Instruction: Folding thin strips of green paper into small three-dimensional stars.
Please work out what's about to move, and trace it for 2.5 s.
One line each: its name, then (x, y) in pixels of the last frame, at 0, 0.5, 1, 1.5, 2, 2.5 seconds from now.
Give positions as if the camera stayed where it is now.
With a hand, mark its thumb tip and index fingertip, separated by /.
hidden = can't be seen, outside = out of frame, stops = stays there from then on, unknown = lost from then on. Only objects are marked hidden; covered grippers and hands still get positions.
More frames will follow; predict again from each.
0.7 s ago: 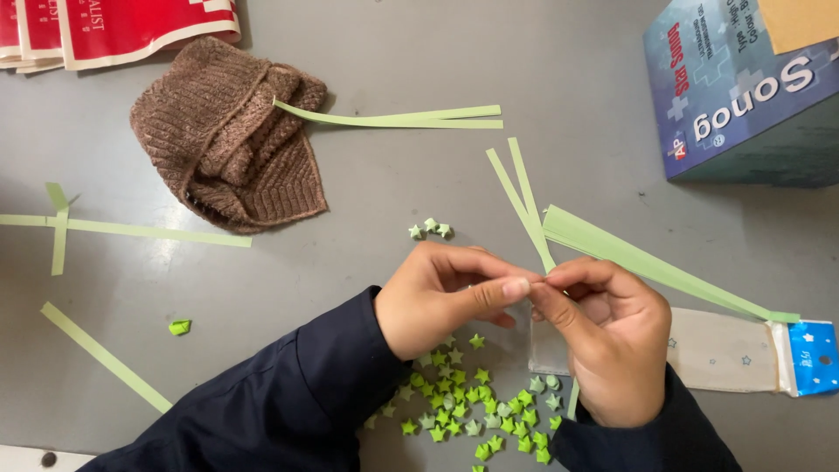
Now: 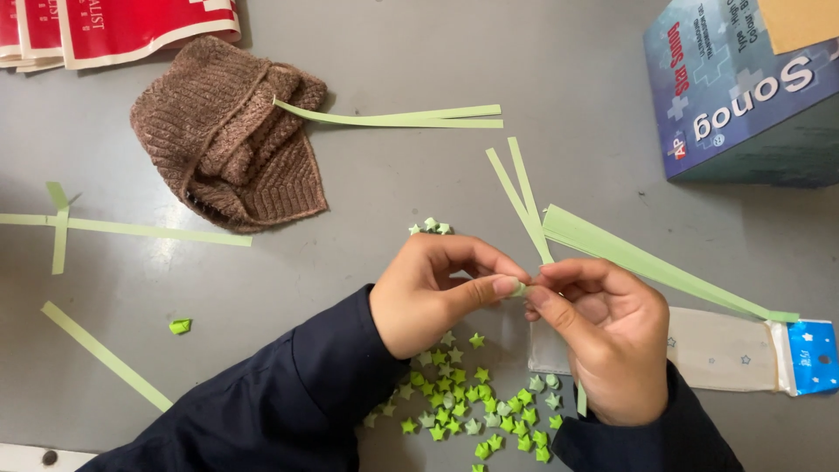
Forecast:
left hand: (514, 283)/(522, 280) (522, 286)/(543, 278) (510, 261)/(520, 268) (521, 277)/(538, 279) (514, 270)/(520, 267) (516, 283)/(529, 284)

